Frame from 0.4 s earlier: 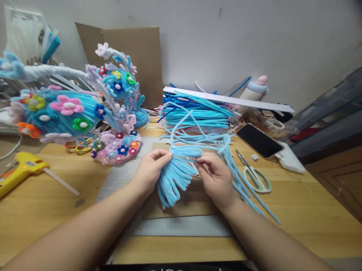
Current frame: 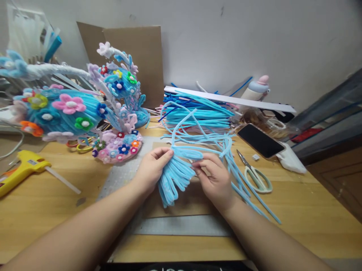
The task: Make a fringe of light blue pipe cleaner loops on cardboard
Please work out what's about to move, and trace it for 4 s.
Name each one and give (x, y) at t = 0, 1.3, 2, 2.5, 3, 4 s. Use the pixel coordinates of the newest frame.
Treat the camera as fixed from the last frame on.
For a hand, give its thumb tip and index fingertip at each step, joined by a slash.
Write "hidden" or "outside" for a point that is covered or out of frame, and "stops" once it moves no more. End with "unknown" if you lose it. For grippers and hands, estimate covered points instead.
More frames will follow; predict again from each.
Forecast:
right hand: (197, 167)/(193, 167) (188, 178)/(186, 173) (189, 171)/(190, 174) (190, 168)/(190, 171) (196, 165)/(194, 161) (189, 170)/(190, 174)

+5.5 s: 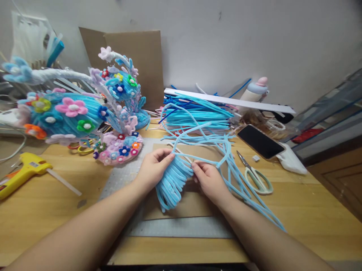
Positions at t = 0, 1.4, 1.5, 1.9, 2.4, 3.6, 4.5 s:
light blue pipe cleaner loop fringe: (174, 181) (174, 177) (174, 177) (173, 179) (171, 180) (177, 183) (189, 185)
left hand: (178, 155)/(177, 155) (174, 156)/(174, 158) (173, 155)/(174, 157) (171, 154)/(172, 158) (174, 154)/(172, 158) (175, 174)/(170, 176) (200, 222)/(202, 176)
right hand: (191, 164)/(190, 172) (194, 168)/(193, 170) (192, 168)/(191, 171) (191, 172)/(196, 184) (186, 177)/(194, 188) (198, 164)/(195, 162) (190, 160)/(178, 167)

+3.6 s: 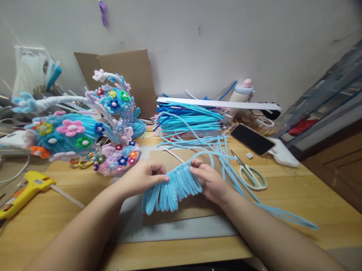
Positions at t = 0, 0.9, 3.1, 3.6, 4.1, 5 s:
light blue pipe cleaner loop fringe: (173, 187) (185, 187) (176, 188) (178, 188) (181, 188) (172, 189)
left hand: (170, 178)/(166, 181) (196, 222)/(197, 178) (176, 174)/(179, 177) unknown
right hand: (190, 167)/(188, 165) (185, 164)/(174, 171) unknown

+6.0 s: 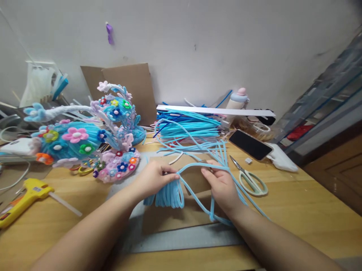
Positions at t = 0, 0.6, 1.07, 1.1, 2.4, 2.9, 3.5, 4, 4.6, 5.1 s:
light blue pipe cleaner loop fringe: (169, 193) (168, 196) (166, 196) (166, 197) (168, 199) (167, 198) (166, 195) (166, 196) (164, 184) (168, 185)
small brown cardboard piece: (194, 179) (192, 179) (192, 180) (192, 180) (193, 180) (192, 179) (190, 177) (189, 176) (183, 166) (186, 163)
left hand: (180, 176)/(180, 177) (180, 178)/(180, 180) (177, 176)/(178, 178) (177, 177)/(179, 178) (179, 178)/(175, 184) (178, 177)/(174, 183) (177, 176)/(174, 181) (176, 175)/(173, 182) (169, 164)/(167, 171) (170, 163)/(168, 169)
right hand: (201, 168)/(199, 170) (200, 172)/(198, 174) (203, 171)/(202, 172) (203, 171)/(201, 173) (210, 159)/(203, 164) (210, 159)/(204, 164) (205, 161)/(203, 165) (206, 162)/(202, 165) (187, 187)/(185, 189) (182, 185)/(181, 188)

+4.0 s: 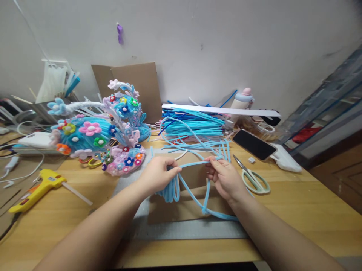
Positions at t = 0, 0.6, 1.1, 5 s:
light blue pipe cleaner loop fringe: (171, 188) (170, 178) (173, 178) (165, 153)
small brown cardboard piece: (193, 172) (187, 163) (190, 159) (211, 81)
left hand: (181, 169)/(178, 175) (175, 159)/(172, 166) (175, 157)/(173, 164) (172, 104)/(165, 116)
right hand: (210, 157)/(206, 161) (191, 181)/(189, 183) (187, 178)/(186, 181) unknown

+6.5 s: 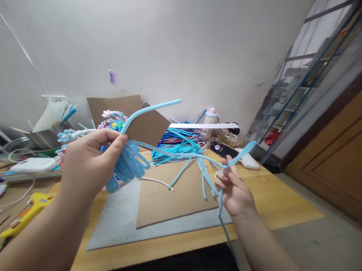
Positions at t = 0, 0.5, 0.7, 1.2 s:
light blue pipe cleaner loop fringe: (127, 166) (117, 154) (116, 155) (121, 173)
small brown cardboard piece: (148, 126) (139, 115) (140, 114) (147, 131)
left hand: (127, 139)/(125, 141) (116, 127)/(116, 128) (116, 126)/(115, 128) (117, 146)/(113, 142)
right hand: (225, 169)/(230, 159) (215, 195)/(207, 181) (201, 205)/(195, 196) (205, 185)/(198, 179)

